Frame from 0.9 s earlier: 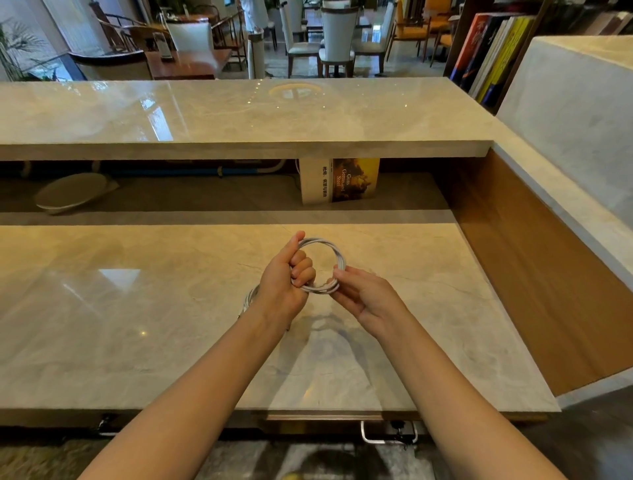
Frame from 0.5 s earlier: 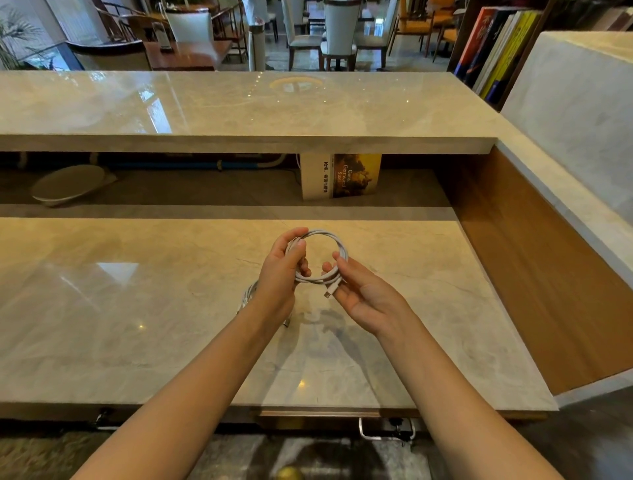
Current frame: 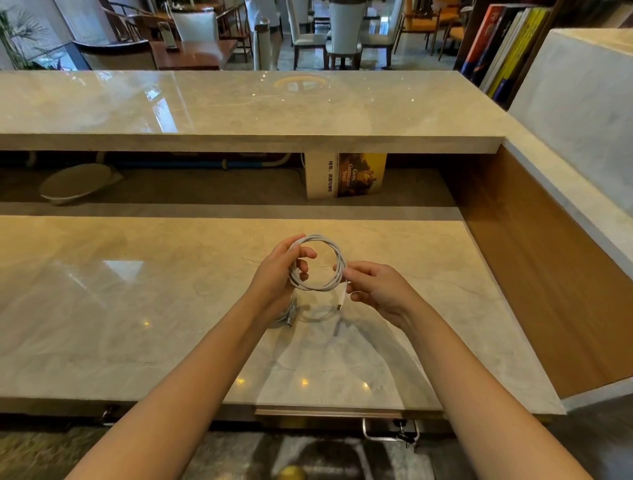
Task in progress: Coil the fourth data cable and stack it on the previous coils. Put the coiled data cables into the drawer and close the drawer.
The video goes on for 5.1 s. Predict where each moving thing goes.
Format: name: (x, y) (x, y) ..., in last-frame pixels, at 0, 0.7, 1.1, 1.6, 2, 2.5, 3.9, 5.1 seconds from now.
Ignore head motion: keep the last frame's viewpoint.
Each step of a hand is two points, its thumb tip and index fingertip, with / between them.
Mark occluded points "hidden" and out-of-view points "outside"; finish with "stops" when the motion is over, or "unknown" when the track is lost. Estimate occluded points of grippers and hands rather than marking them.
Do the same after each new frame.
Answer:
coiled white data cable: (316, 262) (288, 281) (274, 284) (277, 296) (278, 297) hidden hidden hidden
stack of coiled white data cables: (284, 314) (284, 314) (284, 314) (284, 314) (278, 310) (279, 301) (363, 399) (363, 415)
wooden drawer with metal handle: (392, 418) (392, 418) (392, 418) (392, 418) (392, 418) (392, 418) (392, 418) (402, 428)
left hand: (299, 244)/(310, 236) (266, 267)/(279, 274) (254, 276)/(249, 272) (254, 286)/(249, 292) (268, 288)/(252, 290) (265, 274)/(273, 285) (337, 357)/(346, 379) (336, 356)/(348, 368)
right hand: (341, 270)/(333, 272) (299, 289)/(301, 290) (285, 286)/(286, 287) (288, 293)/(296, 286) (288, 297)/(291, 304) (291, 295)/(292, 289) (415, 426)/(403, 419) (398, 462)/(388, 447)

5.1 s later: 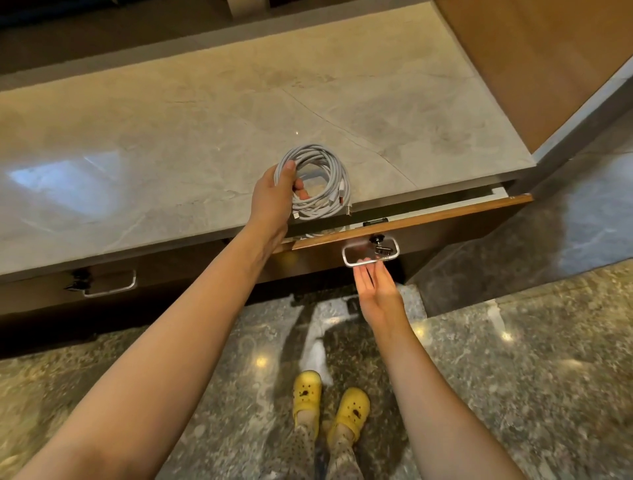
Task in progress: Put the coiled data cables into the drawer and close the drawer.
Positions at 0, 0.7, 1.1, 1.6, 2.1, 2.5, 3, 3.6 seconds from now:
stack of coiled white data cables: (314, 182) (324, 195) (369, 269) (383, 273) (370, 273) (357, 254) (357, 254) hidden
wooden drawer with metal handle: (376, 233) (383, 249) (394, 260) (393, 265) (394, 276) (387, 262) (383, 249) (368, 224)
left hand: (290, 163)/(305, 173) (289, 164)/(305, 173) (322, 223)/(334, 238) (344, 232)/(351, 242) (343, 243)/(338, 242) (333, 264)/(305, 247) (321, 288)/(330, 268) (281, 237)/(291, 247)
right hand: (375, 260)/(366, 254) (385, 301)/(378, 296) (418, 257)/(411, 245) (399, 294)/(413, 299) (400, 301)/(409, 302) (394, 283)/(405, 285) (441, 270)/(444, 260) (428, 222)/(408, 225)

